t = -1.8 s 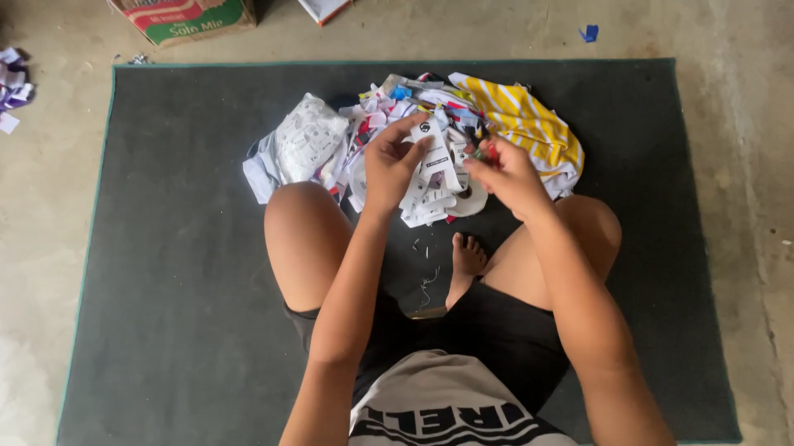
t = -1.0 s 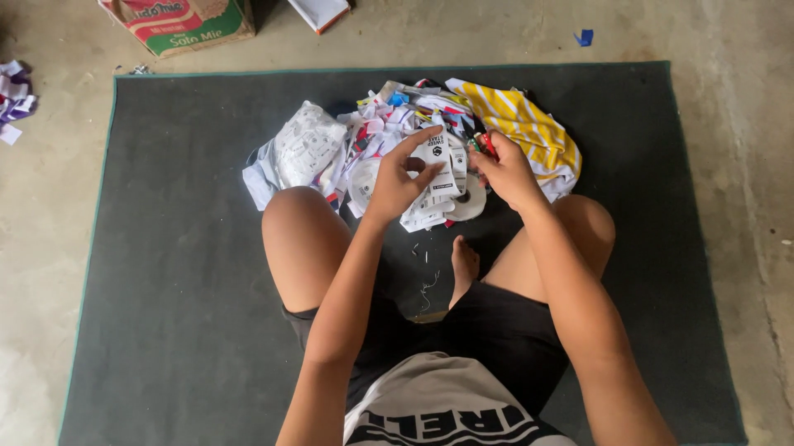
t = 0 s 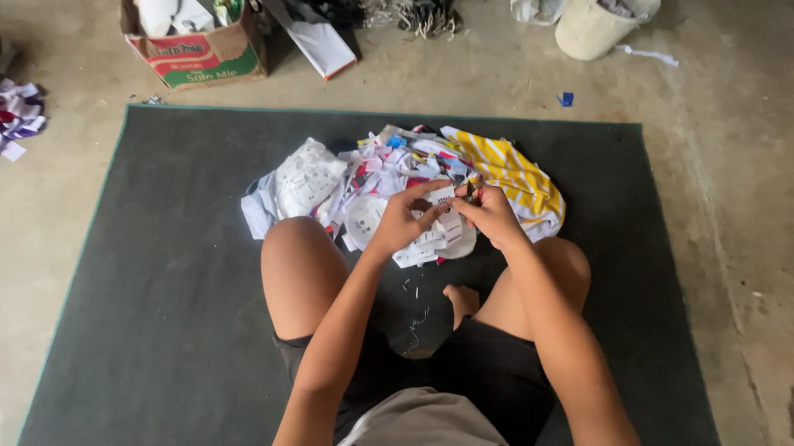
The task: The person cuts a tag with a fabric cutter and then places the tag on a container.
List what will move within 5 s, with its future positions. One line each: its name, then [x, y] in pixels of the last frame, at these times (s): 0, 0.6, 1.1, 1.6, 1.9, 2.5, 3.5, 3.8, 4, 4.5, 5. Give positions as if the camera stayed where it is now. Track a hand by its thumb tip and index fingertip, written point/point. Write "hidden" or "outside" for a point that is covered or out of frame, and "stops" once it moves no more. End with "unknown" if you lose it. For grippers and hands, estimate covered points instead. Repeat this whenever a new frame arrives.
thread snips with red and green handles: [473, 191] [487, 179] [474, 193] [466, 204] [464, 205] [463, 206] [463, 206] [464, 206] [462, 207] [464, 205] [484, 190]
left hand: [444, 208]/[450, 180] [438, 205]/[439, 177] [443, 216]/[447, 180] [443, 219]/[448, 182] [444, 221]/[449, 184] [444, 222]/[450, 185] [445, 223]/[451, 185] [445, 224]/[451, 186] [446, 225]/[452, 186] [445, 222]/[447, 179] [450, 228]/[453, 185]
right hand: [453, 201]/[455, 194] [465, 188]/[476, 200] [475, 194]/[486, 205] [464, 207]/[474, 205] [463, 209]/[471, 206] [463, 210]/[472, 209] [459, 197]/[471, 207] [459, 199]/[472, 207] [459, 204]/[470, 208] [460, 199]/[472, 206] [451, 202]/[456, 208]

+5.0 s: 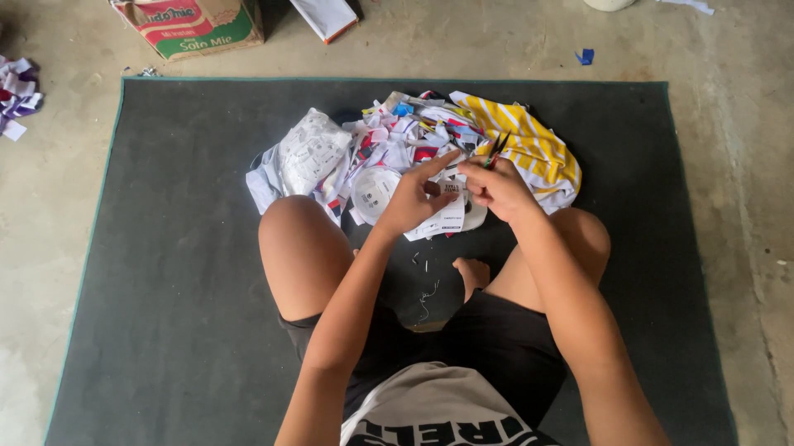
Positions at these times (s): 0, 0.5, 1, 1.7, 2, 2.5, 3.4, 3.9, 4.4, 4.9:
thread snips with red and green handles: [494, 152] [527, 141] [530, 140] [529, 141] [531, 142] [525, 142] [467, 182] [486, 165] [472, 172] [471, 173]
long white strip of printed tags: [454, 170] [455, 179] [459, 176] [456, 174] [460, 174] [460, 168] [429, 172] [440, 179] [449, 192] [449, 192]
white printed tag: [452, 208] [392, 166] [373, 192] [382, 189] [383, 191] hidden hidden hidden hidden hidden
left hand: [457, 194]/[459, 148] [402, 171]/[396, 159] [373, 197]/[370, 194] [379, 194]/[368, 190] [362, 211]/[353, 199] [452, 162]/[428, 137] [428, 169]/[422, 133] [442, 178]/[445, 143] [454, 193]/[459, 155] [454, 193]/[458, 155]
right hand: [458, 166]/[464, 172] [487, 146]/[491, 151] [489, 145]/[493, 150] [487, 148]/[491, 153] [491, 149]/[494, 153] [484, 145]/[487, 149] [445, 206]/[450, 206] [465, 167]/[490, 180] [472, 177]/[480, 173] [472, 177]/[479, 174]

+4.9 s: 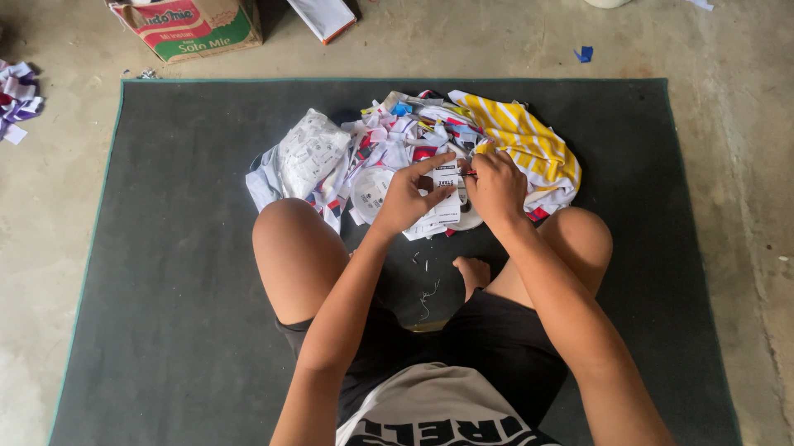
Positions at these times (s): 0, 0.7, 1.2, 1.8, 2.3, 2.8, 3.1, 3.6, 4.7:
thread snips with red and green handles: [468, 172] [467, 173] [467, 173] [467, 175] [499, 149] [516, 142] [525, 138] [514, 139] [510, 141]
long white strip of printed tags: [445, 192] [446, 193] [445, 193] [447, 173] [455, 164] [453, 166] [459, 170] [448, 169] [443, 169]
white printed tag: hidden hidden hidden [448, 205] [445, 198] [420, 177] [386, 184] [377, 189] [376, 191]
left hand: [450, 193]/[455, 155] [451, 194]/[455, 155] [451, 193]/[454, 155] [454, 190]/[456, 153] [448, 189]/[448, 146] [432, 177]/[421, 140] [388, 181]/[390, 178] [375, 192]/[375, 189] [384, 208]/[380, 198]
right hand: [469, 177]/[476, 174] [469, 177]/[477, 177] [469, 176]/[476, 175] [469, 180]/[474, 176] [473, 145]/[482, 160] [477, 150]/[487, 157] [484, 144]/[492, 150] [476, 147]/[482, 151] [472, 150]/[477, 154]

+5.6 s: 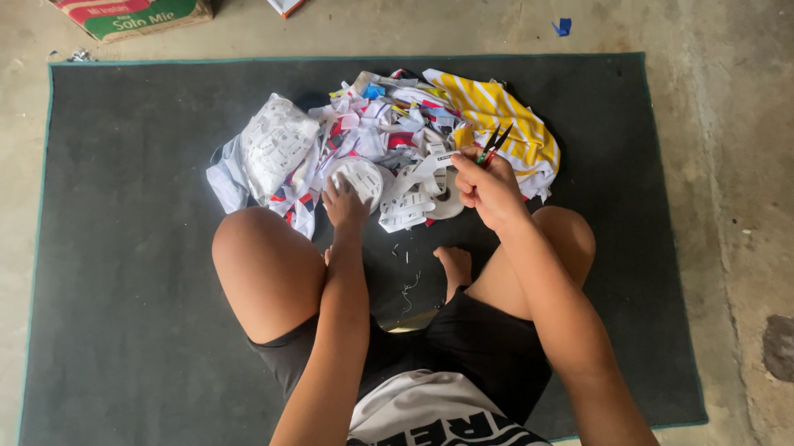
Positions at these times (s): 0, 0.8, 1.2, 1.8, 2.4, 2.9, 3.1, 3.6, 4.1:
thread snips with red and green handles: [493, 146] [483, 147] [455, 169] [468, 157] [460, 172] stops
long white strip of printed tags: [422, 172] [436, 153] [410, 166] [425, 182] [432, 195] stops
white printed tag: [355, 181] [347, 197] hidden hidden hidden hidden hidden hidden hidden
left hand: [372, 199]/[349, 180] [432, 151]/[427, 134] [409, 158]/[396, 120] [427, 184]/[428, 142] [437, 196]/[441, 154] stops
right hand: [451, 157]/[457, 160] [446, 158]/[450, 161] [424, 190]/[431, 186] [454, 163]/[461, 173] [461, 171]/[470, 177] [455, 171]/[467, 179] stops

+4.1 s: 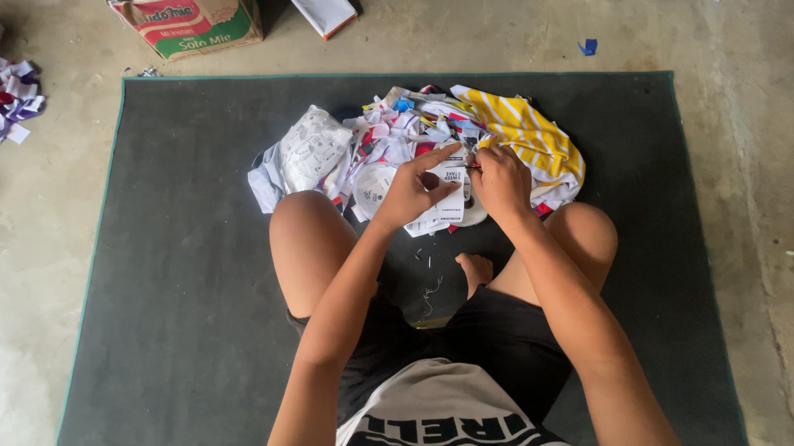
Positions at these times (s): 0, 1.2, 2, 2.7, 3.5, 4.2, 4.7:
thread snips with red and green handles: [473, 166] [473, 166] [496, 141] [524, 133] [508, 137] stops
long white strip of printed tags: [449, 186] [453, 161] [455, 163] [458, 171] [447, 170] stops
white printed tag: hidden [451, 199] [449, 199] [408, 156] [376, 190] stops
left hand: [454, 187]/[461, 146] [457, 190]/[464, 148] [455, 189]/[461, 147] [414, 161]/[404, 142] [366, 192]/[367, 193] [373, 185]/[371, 189] [357, 198]/[339, 203]
right hand: [469, 165]/[482, 169] [470, 168]/[479, 170] [465, 152]/[474, 159] [486, 141]/[490, 145] [473, 148]/[478, 154] stops

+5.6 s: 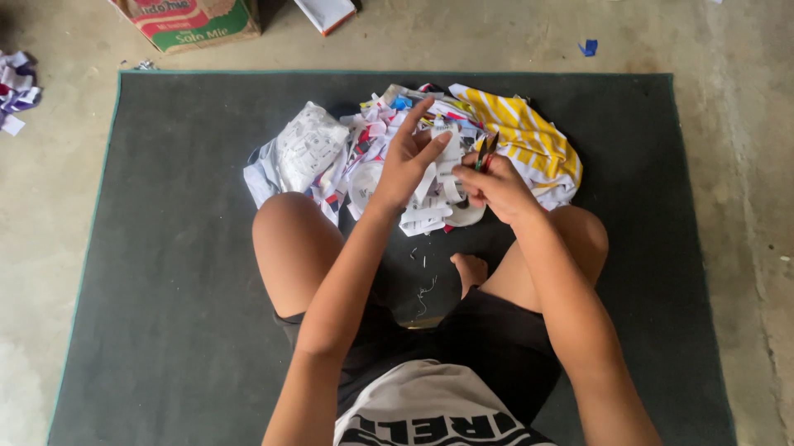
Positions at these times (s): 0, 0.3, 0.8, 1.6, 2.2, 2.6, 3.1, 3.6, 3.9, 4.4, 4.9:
thread snips with red and green handles: [484, 155] [473, 174] [482, 159] [477, 158] [478, 165] stops
long white strip of printed tags: [443, 151] [427, 163] [428, 164] [441, 174] [452, 181] stops
left hand: [444, 137]/[431, 103] [429, 153]/[429, 123] [431, 163]/[425, 119] [449, 177]/[448, 133] [458, 183]/[458, 140] stops
right hand: [454, 171]/[462, 172] [447, 188]/[448, 180] [466, 161]/[478, 155] [482, 162]/[492, 168] [475, 163]/[487, 169] stops

